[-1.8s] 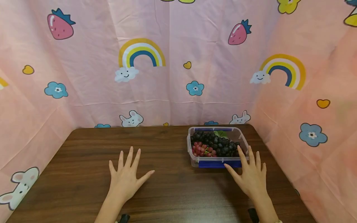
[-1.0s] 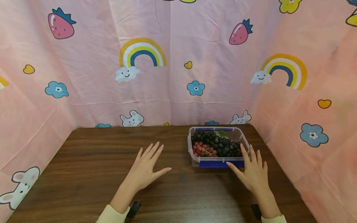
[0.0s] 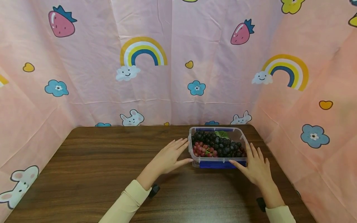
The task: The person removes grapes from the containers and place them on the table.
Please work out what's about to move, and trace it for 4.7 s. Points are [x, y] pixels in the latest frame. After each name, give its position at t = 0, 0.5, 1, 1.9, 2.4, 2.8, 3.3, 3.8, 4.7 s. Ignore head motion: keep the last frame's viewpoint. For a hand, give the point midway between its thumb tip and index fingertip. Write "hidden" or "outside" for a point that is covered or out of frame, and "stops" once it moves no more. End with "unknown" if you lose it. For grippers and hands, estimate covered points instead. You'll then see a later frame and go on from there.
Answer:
small red grape bunch: [205, 151] [205, 151] [205, 151] [205, 151] [208, 152] [208, 149] [208, 147] [210, 145] [207, 133]
left hand: [185, 151] [194, 148] [199, 149] [203, 151] [205, 152] [206, 149] [205, 146] [208, 143] [205, 130]

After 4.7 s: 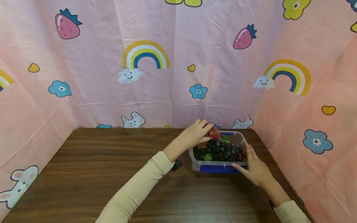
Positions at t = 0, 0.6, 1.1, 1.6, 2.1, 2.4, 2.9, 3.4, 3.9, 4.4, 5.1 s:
small red grape bunch: [209, 136] [204, 132] [198, 129] [190, 129] [181, 128] [176, 129] [170, 132] [164, 138] [162, 147] [160, 149] [167, 145]
left hand: [207, 133] [202, 128] [195, 126] [187, 126] [178, 126] [173, 127] [166, 130] [160, 136] [158, 145] [156, 148] [163, 143]

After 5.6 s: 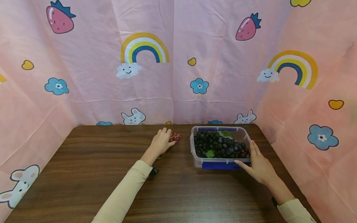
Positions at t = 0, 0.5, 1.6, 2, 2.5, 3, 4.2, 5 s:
left hand: [168, 137] [167, 139] [161, 145] [162, 145] [171, 144] [191, 144] [212, 147] [219, 147]

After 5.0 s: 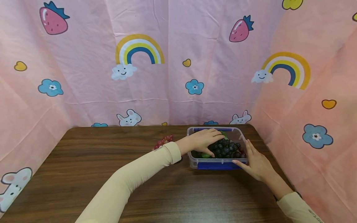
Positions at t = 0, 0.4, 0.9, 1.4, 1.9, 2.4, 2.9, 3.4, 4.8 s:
large black grape bunch with leaves: [218, 145] [218, 145] [218, 145] [218, 145] [218, 144] [218, 144] [217, 142] [217, 138] [216, 133]
left hand: [214, 147] [218, 149] [221, 149] [221, 150] [221, 150] [221, 150] [221, 148] [221, 142] [223, 137]

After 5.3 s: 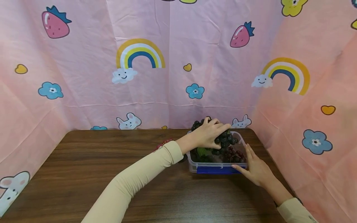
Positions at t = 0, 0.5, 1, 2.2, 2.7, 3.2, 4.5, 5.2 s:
large black grape bunch with leaves: [215, 134] [212, 131] [207, 129] [194, 129] [187, 129] [180, 131] [160, 133] [150, 134]
left hand: [220, 137] [216, 132] [213, 131] [200, 129] [192, 129] [185, 131] [164, 130] [152, 130]

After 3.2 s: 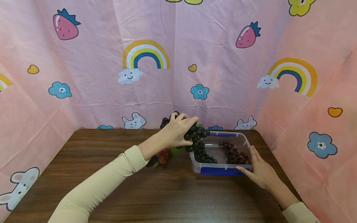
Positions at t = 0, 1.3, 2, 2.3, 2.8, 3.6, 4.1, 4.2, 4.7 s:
large black grape bunch with leaves: [185, 131] [164, 133] [155, 134] [149, 135] [141, 134] [130, 133] [124, 133] [123, 133] [120, 133]
left hand: [190, 131] [168, 129] [156, 130] [150, 130] [141, 129] [128, 127] [122, 128] [121, 128] [117, 128]

